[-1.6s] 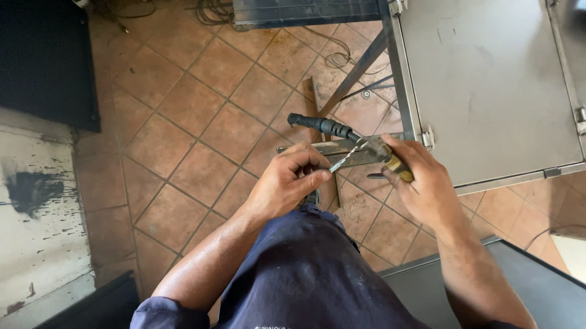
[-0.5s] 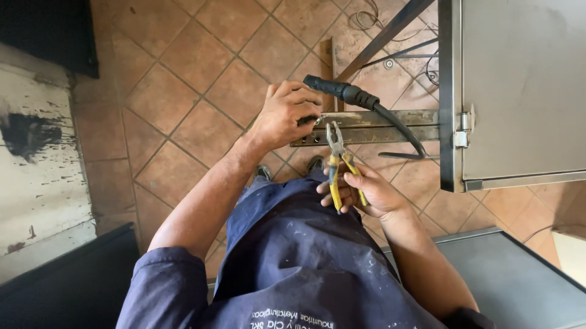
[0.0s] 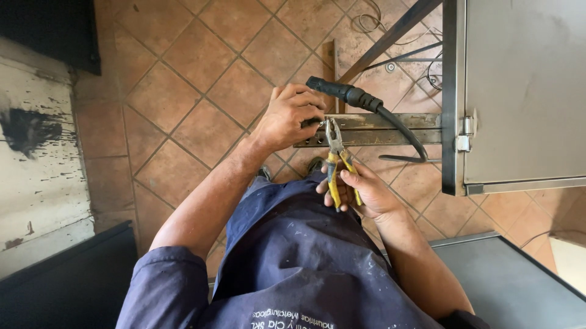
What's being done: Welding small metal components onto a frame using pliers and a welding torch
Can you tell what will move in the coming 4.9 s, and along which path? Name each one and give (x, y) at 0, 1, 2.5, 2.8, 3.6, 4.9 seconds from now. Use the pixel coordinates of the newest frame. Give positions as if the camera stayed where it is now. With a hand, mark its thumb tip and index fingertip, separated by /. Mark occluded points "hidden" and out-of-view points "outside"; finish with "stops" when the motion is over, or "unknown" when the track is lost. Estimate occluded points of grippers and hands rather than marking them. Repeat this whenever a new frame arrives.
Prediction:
yellow-handled pliers: (337, 157) (341, 153) (341, 173) (309, 165) (298, 141) (301, 142)
black welding torch: (353, 95) (353, 95) (353, 95) (353, 95) (383, 81) (395, 106)
left hand: (319, 125)/(322, 119) (322, 126)/(325, 119) (356, 206)/(339, 175) (329, 189)/(313, 166) (300, 165)/(287, 131) (302, 164)/(291, 130)
right hand: (343, 172)/(323, 169) (345, 164)/(334, 166) (330, 196)/(363, 152) (342, 187)/(350, 143) (403, 159)/(403, 144) (390, 130)/(387, 121)

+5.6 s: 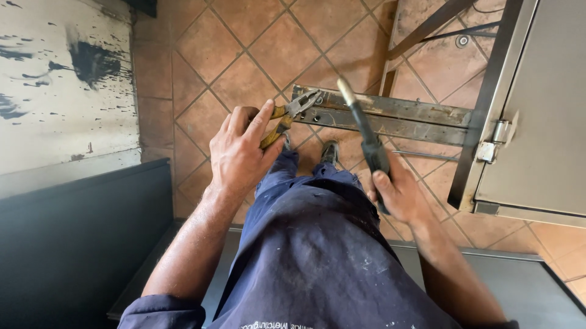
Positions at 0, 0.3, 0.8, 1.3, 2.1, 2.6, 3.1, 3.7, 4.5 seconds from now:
black welding torch: (375, 154) (365, 164) stops
right hand: (368, 168)/(364, 168) (364, 179)/(361, 179) stops

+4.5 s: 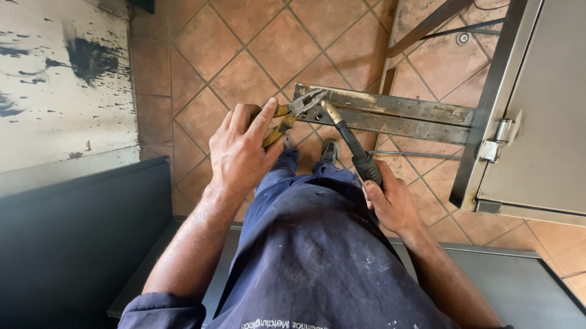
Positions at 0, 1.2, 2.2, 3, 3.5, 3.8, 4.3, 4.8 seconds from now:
yellow-handled pliers: (286, 113) (285, 115) (287, 115) (286, 114) (286, 114) (285, 114) (277, 122) (258, 126)
black welding torch: (364, 165) (363, 166) (363, 166) (363, 166) (365, 168) (371, 161) (373, 40) (339, 78)
left hand: (282, 138)/(274, 102) (282, 138)/(273, 103) (283, 139)/(273, 103) (283, 137)/(273, 104) (282, 138)/(273, 103) (283, 137)/(272, 103) (278, 145)/(267, 109) (264, 148)/(255, 114)
right hand: (365, 181)/(361, 173) (365, 182)/(362, 174) (365, 181)/(362, 178) (365, 182)/(362, 174) (366, 182)/(362, 176) (369, 178)/(369, 171) (369, 55)/(387, 55) (327, 112)/(343, 94)

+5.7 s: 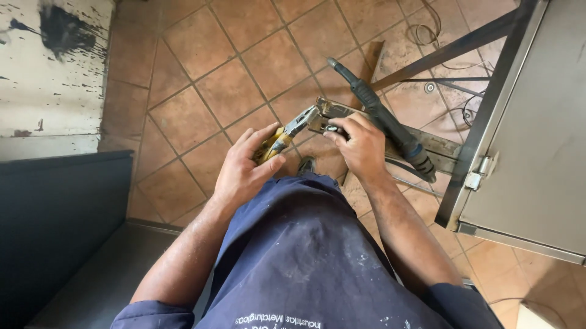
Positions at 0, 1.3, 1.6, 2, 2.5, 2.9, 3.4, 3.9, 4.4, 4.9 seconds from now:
yellow-handled pliers: (283, 138) (298, 134) (296, 133) (291, 122) (278, 122) (277, 123) (287, 131) (299, 134) stops
black welding torch: (368, 98) (403, 196) (372, 188) (365, 175) (373, 130) (370, 131) (379, 184) (359, 197) (359, 193) (355, 192)
left hand: (286, 159)/(278, 124) (295, 152)/(292, 120) (293, 152)/(292, 118) (287, 143)/(283, 108) (278, 144)/(268, 107) (277, 147)/(268, 109) (286, 152)/(281, 117) (297, 153)/(293, 122) stops
right hand: (324, 133)/(329, 121) (373, 204)/(378, 199) (362, 194)/(365, 190) (358, 187)/(362, 181) (370, 131)/(379, 142) (361, 134)/(378, 147) (375, 188)/(362, 197) (355, 205)/(348, 197) (357, 198)/(349, 199) (352, 198)/(348, 196)

